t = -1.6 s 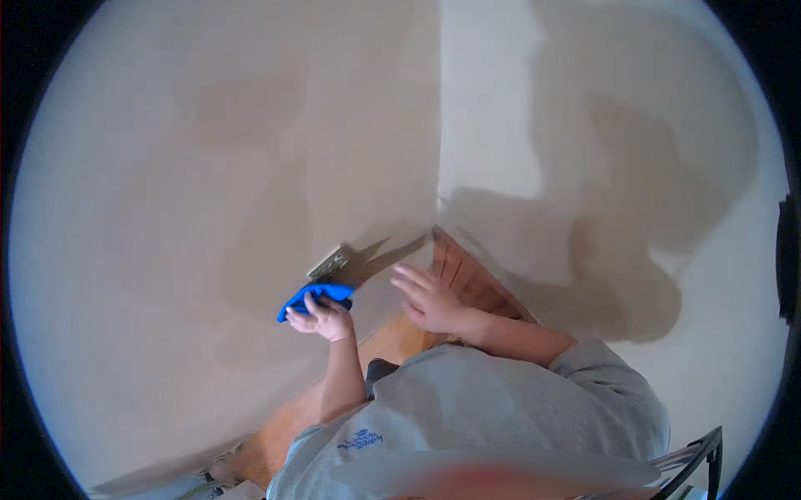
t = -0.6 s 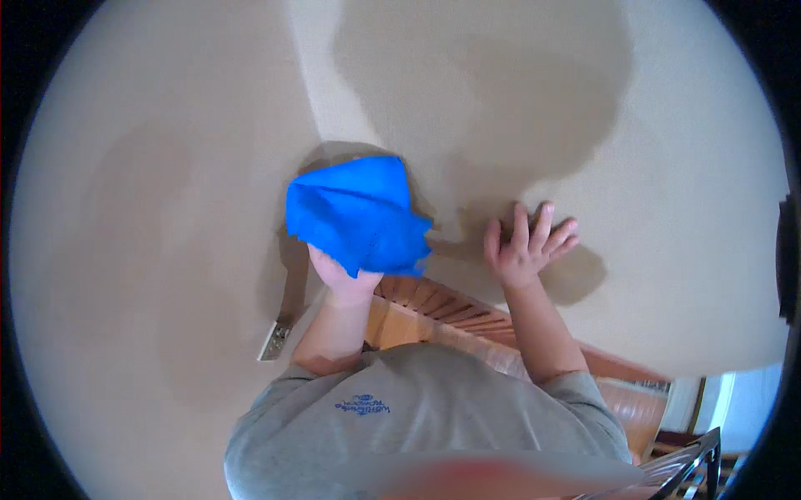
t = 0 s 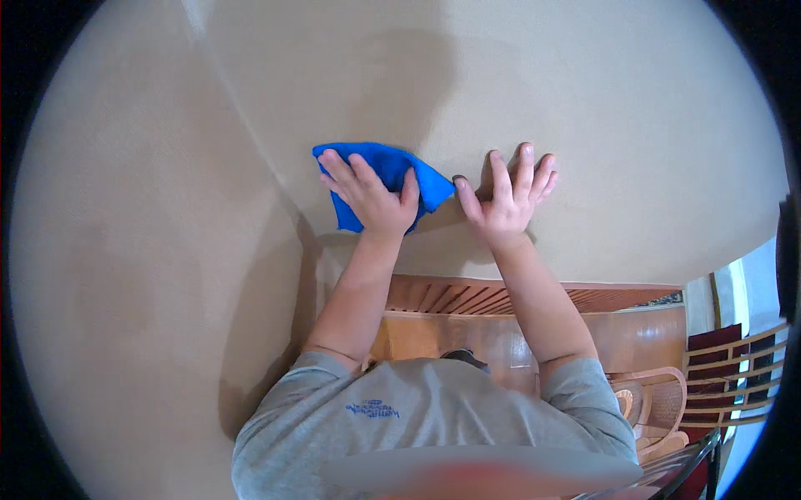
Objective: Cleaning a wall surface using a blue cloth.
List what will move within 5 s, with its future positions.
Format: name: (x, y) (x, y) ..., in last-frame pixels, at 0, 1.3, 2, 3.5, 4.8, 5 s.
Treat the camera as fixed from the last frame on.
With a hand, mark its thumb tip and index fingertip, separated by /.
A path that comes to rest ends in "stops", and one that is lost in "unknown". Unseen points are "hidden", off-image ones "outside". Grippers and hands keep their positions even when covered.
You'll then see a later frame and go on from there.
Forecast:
blue cleaning cloth: (382, 182) (350, 141) (350, 177) (396, 159) (523, 200) (516, 188)
left hand: (412, 167)/(355, 145) (411, 134)/(315, 103) (420, 167)/(331, 133) (473, 165)/(382, 112) (392, 175)/(360, 143) (393, 167)/(360, 134)
right hand: (464, 182)/(490, 153) (441, 186)/(472, 149) (442, 187)/(472, 150) (488, 186)/(524, 160) (485, 199)/(524, 166) (460, 177)/(522, 151)

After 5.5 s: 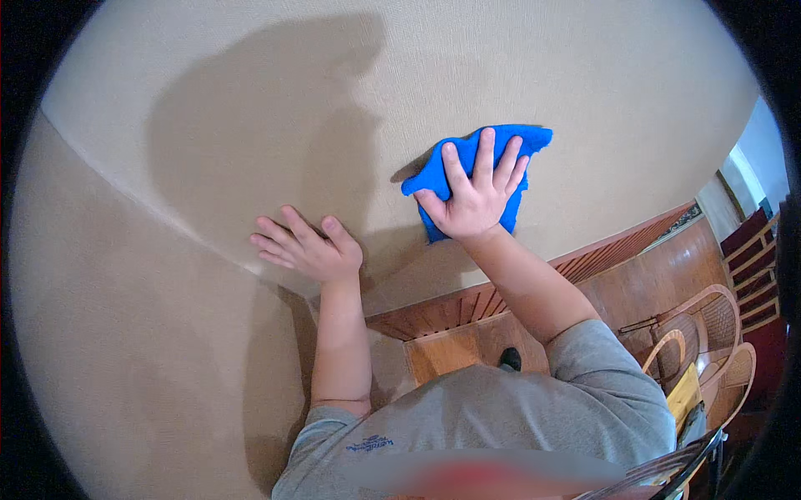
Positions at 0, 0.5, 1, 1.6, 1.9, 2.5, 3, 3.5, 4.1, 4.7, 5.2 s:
blue cleaning cloth: (477, 175) (454, 169) (431, 181) (413, 204) (365, 226) (324, 245) (322, 250) (325, 240) (448, 205) (471, 189) (503, 188)
left hand: (329, 218)/(281, 202) (322, 214)/(275, 200) (336, 210)/(289, 193) (464, 201)/(425, 173) (423, 198)/(358, 183) (367, 214)/(295, 219) (376, 222)/(295, 224) (361, 217)/(288, 222) (489, 196)/(435, 164) (507, 180)/(455, 151) (521, 216)/(508, 184)
right hand: (419, 190)/(438, 151) (405, 189)/(411, 148) (386, 206)/(393, 163) (442, 237)/(428, 187) (466, 200)/(473, 162) (446, 214)/(469, 167) (432, 225)/(455, 177) (480, 207)/(512, 162) (547, 190)/(569, 159) (542, 191)/(551, 166) (501, 232)/(515, 183)

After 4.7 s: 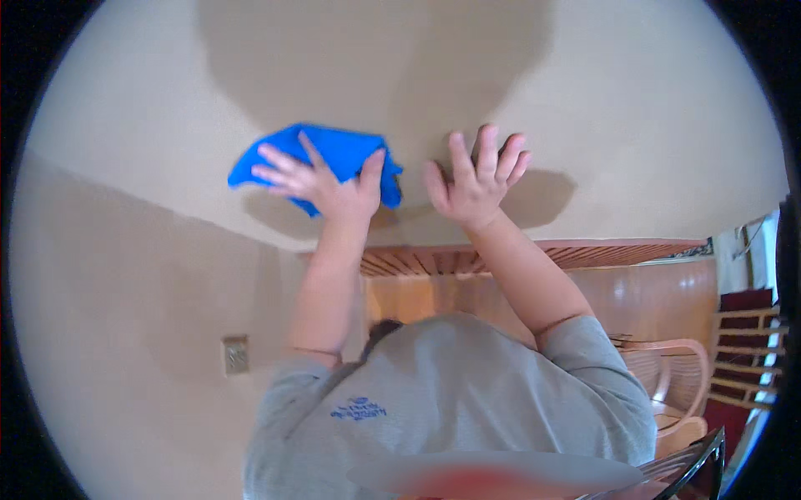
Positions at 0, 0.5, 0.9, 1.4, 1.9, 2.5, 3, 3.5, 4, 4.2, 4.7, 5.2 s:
blue cleaning cloth: (322, 164) (349, 167) (391, 119) (368, 39) (409, 89) (376, 139) (402, 120) (481, 123) (531, 117) (489, 103) (523, 119) (503, 102)
left hand: (384, 152)/(301, 126) (377, 198)/(360, 161) (291, 130)/(256, 105) (296, 83)/(259, 55) (286, 112)/(235, 88) (286, 127)/(241, 103) (289, 116)/(262, 90) (271, 123)/(231, 102) (394, 143)/(353, 110) (388, 137)/(349, 104) (404, 139)/(367, 101) (405, 141)/(383, 102)
right hand: (430, 169)/(444, 140) (338, 215)/(350, 165) (332, 136)/(374, 86) (329, 77)/(359, 19) (343, 102)/(382, 52) (336, 148)/(338, 112) (384, 117)/(414, 77) (455, 120)/(488, 85) (478, 123)/(502, 85) (425, 114)/(444, 72) (456, 114)/(503, 78) (486, 90)/(551, 53)

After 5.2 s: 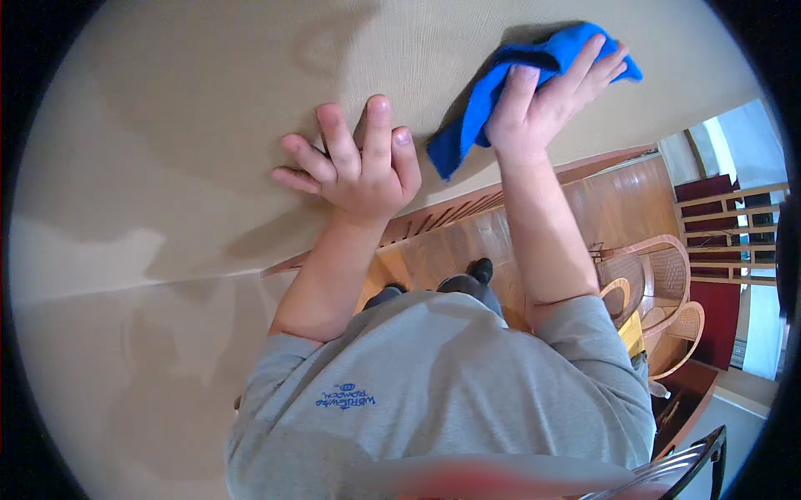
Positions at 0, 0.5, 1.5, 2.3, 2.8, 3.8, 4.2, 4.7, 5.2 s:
blue cleaning cloth: (532, 82) (551, 84) (549, 113) (564, 108) (551, 130) (461, 148) (393, 167) (412, 163) (501, 141)
left hand: (405, 138)/(371, 94) (387, 138)/(354, 96) (462, 121)/(427, 86) (431, 132)/(381, 105) (430, 145)/(387, 114) (472, 250)/(473, 225) (411, 207)/(372, 174) (423, 198)/(388, 167) (506, 185)/(483, 146)
right hand: (506, 68)/(585, 33) (511, 76)/(578, 38) (509, 125)/(536, 90) (536, 100)/(594, 73) (546, 112)/(600, 99) (426, 157)/(459, 115) (403, 186)/(398, 157) (411, 180)/(415, 159) (487, 154)/(512, 126)

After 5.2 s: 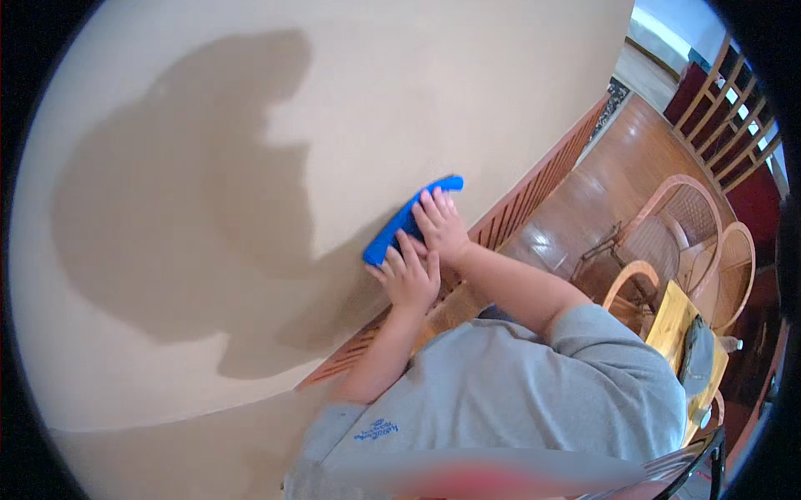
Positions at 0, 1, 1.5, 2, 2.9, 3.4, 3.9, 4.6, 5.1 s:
blue cleaning cloth: (411, 222) (419, 132) (431, 113) (454, 97) (462, 71) (451, 105) (475, 125) (524, 160) (534, 66)
left hand: (433, 257)/(395, 236) (373, 208)/(332, 202) (378, 202)/(335, 192) (405, 159)/(357, 140) (376, 169)/(337, 160) (381, 176)/(345, 160) (387, 179)/(351, 161) (439, 208)/(405, 201) (489, 109)/(457, 79)
right hand: (406, 238)/(411, 204) (391, 166)/(389, 123) (405, 134)/(425, 75) (427, 109)/(450, 60) (430, 102)/(435, 61) (428, 128)/(438, 82) (453, 134)/(471, 93) (502, 162)/(514, 129) (510, 71)/(534, 39)

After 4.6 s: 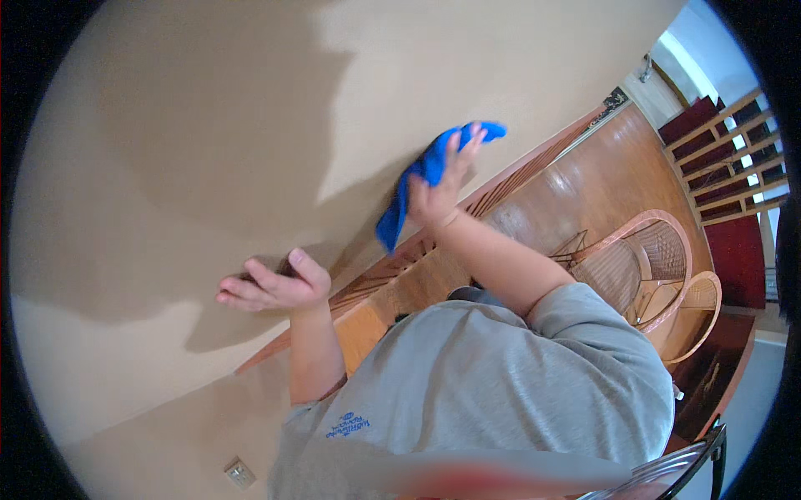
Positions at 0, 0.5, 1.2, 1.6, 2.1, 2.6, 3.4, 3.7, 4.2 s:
blue cleaning cloth: (431, 175) (457, 54) (452, 55) (491, 17) (414, 47) (383, 54) (353, 57) (329, 40) outside
left hand: (291, 248)/(239, 254) (363, 122)/(303, 93) (361, 109)/(299, 94) (351, 100)/(293, 77) (398, 187)/(399, 167) (436, 51)/(365, 34) (386, 36)/(331, 50) (372, 27)/(308, 31) outside
right hand: (402, 175)/(422, 135) (419, 61)/(467, 16) (414, 80)/(423, 32) (451, 25)/outside (364, 90)/(376, 34) (475, 44)/(471, 9) (425, 25)/(414, 2) outside outside

